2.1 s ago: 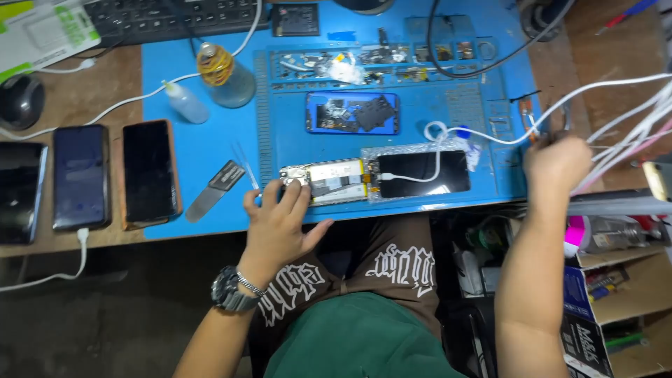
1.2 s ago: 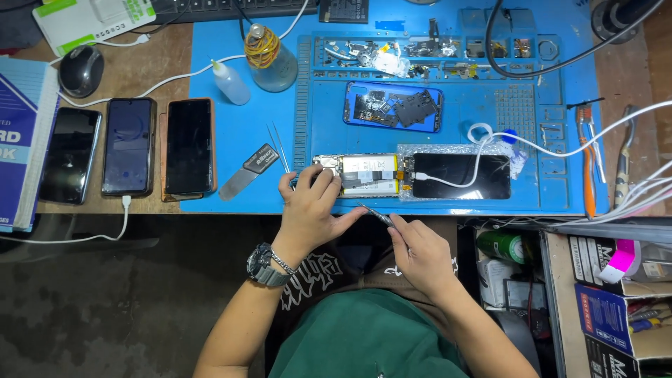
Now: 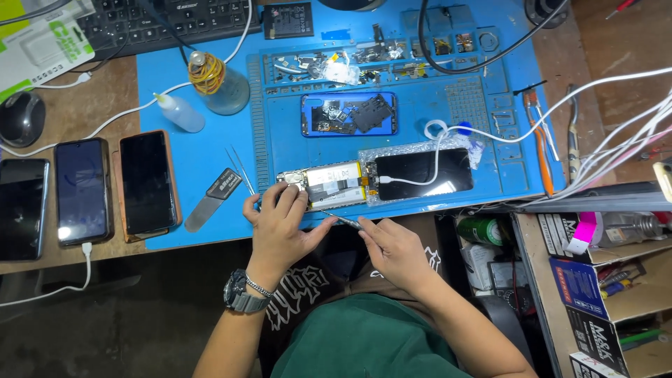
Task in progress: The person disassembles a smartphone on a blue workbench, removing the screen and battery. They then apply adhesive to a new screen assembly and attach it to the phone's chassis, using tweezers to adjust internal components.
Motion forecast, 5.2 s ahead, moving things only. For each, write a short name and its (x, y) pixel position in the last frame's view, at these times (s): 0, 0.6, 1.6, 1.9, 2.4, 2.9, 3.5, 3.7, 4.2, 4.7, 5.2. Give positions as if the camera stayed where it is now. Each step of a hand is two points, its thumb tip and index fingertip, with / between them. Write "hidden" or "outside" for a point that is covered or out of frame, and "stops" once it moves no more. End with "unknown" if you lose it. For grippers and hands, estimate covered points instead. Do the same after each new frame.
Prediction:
silver precision screwdriver: (350, 223) (486, 203) (530, 153) stops
left hand: (333, 217)/(305, 197) (333, 218)/(305, 198) (338, 218)/(306, 197) (339, 218)/(307, 197) (342, 217)/(310, 196) (341, 216)/(309, 197) (340, 217)/(308, 196) (339, 217)/(307, 196) (320, 210)/(302, 194) stops
right hand: (367, 234)/(359, 222) (493, 215)/(494, 210) (418, 210)/(437, 183) (437, 211)/(465, 184) (422, 208)/(445, 182) (407, 216)/(427, 190) (417, 216)/(437, 191) (401, 221)/(417, 198) (393, 192)/(390, 182) (382, 182)/(382, 177) (379, 180)/(382, 177)

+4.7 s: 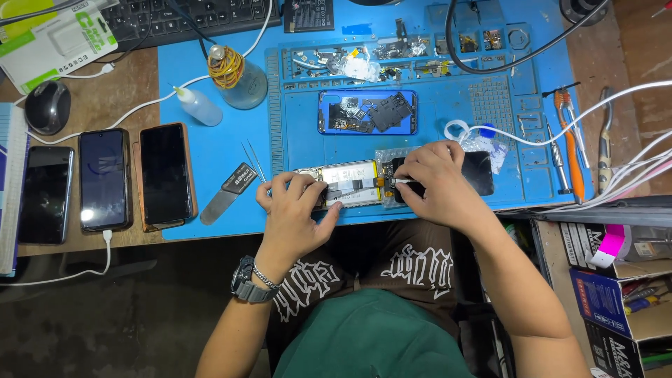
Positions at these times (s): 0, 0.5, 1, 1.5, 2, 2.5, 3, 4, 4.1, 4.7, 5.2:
white charging cable: (470, 129) (468, 124) (466, 123) (467, 122) (467, 121) (469, 122) (472, 125) (531, 163) stops
left hand: (337, 205)/(325, 189) (336, 207)/(326, 189) (337, 209)/(327, 189) (337, 209)/(326, 190) (340, 210)/(326, 191) (388, 193)/(389, 162) (390, 191)/(388, 162) (377, 179)/(385, 162) (378, 178)/(385, 164) (382, 178)/(391, 165) (386, 177)/(395, 166)
right hand: (400, 184)/(400, 179) (397, 182)/(400, 179) (397, 182)/(399, 180) (397, 182)/(401, 180) (398, 184)/(401, 180) (399, 182)/(405, 179) (403, 181)/(407, 176) (441, 215)/(439, 204) (413, 209)/(409, 197) (393, 190)/(393, 192) (395, 191)/(393, 196)

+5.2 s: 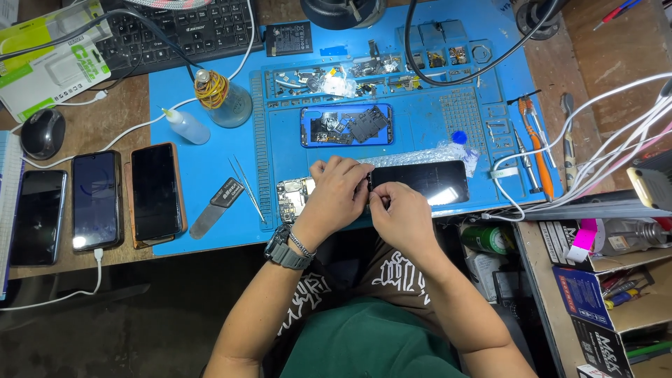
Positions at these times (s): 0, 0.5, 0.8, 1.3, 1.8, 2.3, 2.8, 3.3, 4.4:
left hand: (364, 182)/(372, 171) (361, 184)/(370, 175) (357, 184)/(369, 176) (291, 197)/(295, 193) (298, 188)/(294, 192) (302, 191)/(297, 192) (302, 195)/(294, 192) (298, 204)/(296, 201) (301, 204)/(301, 200)
right hand: (375, 195)/(373, 201) (376, 195)/(372, 197) (376, 198)/(374, 199) (381, 193)/(380, 193) (383, 192)/(382, 193) stops

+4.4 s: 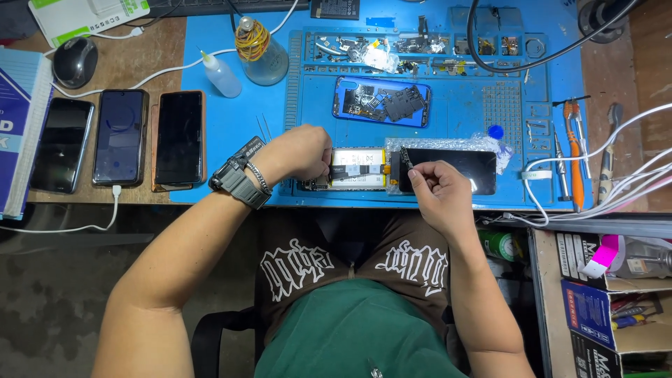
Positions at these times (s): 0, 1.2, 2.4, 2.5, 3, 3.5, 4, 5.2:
black replacement screen: (448, 171) (443, 170) (440, 169) (440, 169) (439, 168) (446, 166) (480, 157) (470, 140)
small metal bracket: hidden hidden hidden hidden hidden (328, 163) (339, 156) (316, 118)
left hand: (324, 173)/(324, 169) (316, 167)/(323, 173) (322, 169)/(324, 170) (323, 169)/(324, 169) (322, 167)/(323, 167) (323, 165)/(324, 164) (338, 160)/(341, 155) (308, 118)/(309, 121)
right hand: (416, 173)/(414, 174) (434, 198)/(433, 149) (433, 195)/(433, 146) (433, 195)/(434, 146) (435, 194)/(433, 144) (443, 194)/(438, 144) (469, 194)/(475, 136) (461, 170)/(462, 125)

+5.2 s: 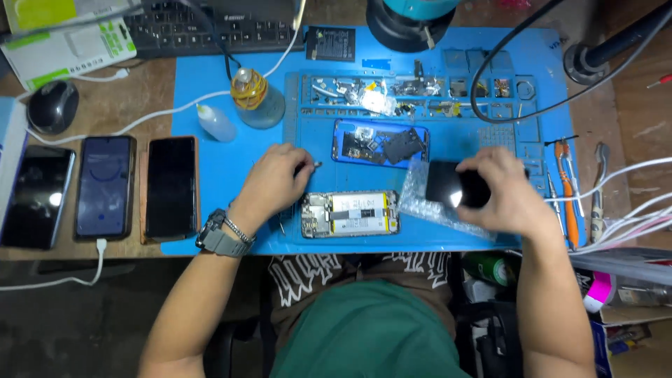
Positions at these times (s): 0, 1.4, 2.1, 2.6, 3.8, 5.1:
black replacement screen: (470, 186) (479, 149) stops
bubble wrap sleeve: (446, 200) (479, 152) stops
opened smartphone chassis: (350, 214) (356, 214) (356, 215) (351, 216) (356, 216) (383, 173)
white phone battery with yellow edges: (358, 213) (358, 213) (354, 203) (313, 117) stops
left hand: (308, 167)/(309, 168) (331, 198)/(324, 202) (335, 204)/(337, 202) (319, 234)/(303, 204) (329, 246)/(327, 206) (361, 147)/(356, 126)
right hand: (461, 213)/(461, 170) (406, 215)/(396, 198) (355, 198)/(342, 197) (324, 111)/(326, 104) (395, 230)/(393, 198) (416, 199)/(407, 193)

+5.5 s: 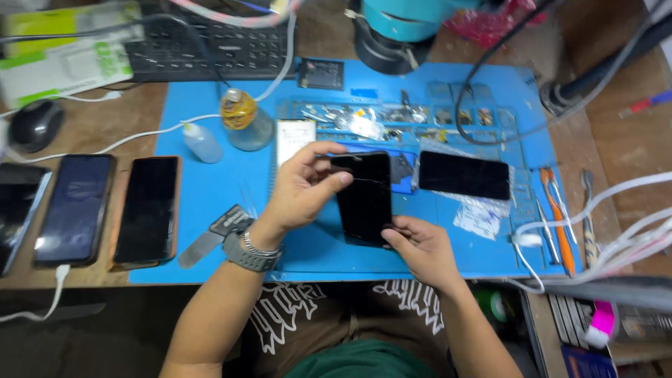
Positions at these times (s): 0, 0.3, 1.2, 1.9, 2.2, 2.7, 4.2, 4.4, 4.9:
opened smartphone chassis: (364, 198) (342, 191) (353, 252) (359, 288) (362, 283) (359, 281) (376, 207) stops
thin printed plastic card: (478, 218) (478, 218) (490, 223) (446, 217) (446, 213) (415, 111) (423, 187) (415, 205) (418, 213)
left hand: (346, 176)/(342, 148) (317, 171)/(313, 144) (340, 256)/(350, 248) (345, 331)/(345, 323) (331, 306)/(350, 307) (340, 287)/(357, 285) (384, 208)/(373, 174) (384, 208)/(372, 175) (383, 209)/(373, 181)
right hand: (387, 232)/(383, 223) (430, 238)/(427, 228) (478, 242)/(473, 233) (430, 236)/(432, 230) (438, 229)/(445, 237) (425, 127)/(424, 125) (408, 188)/(417, 185) (402, 193)/(408, 195) (405, 196)/(407, 196)

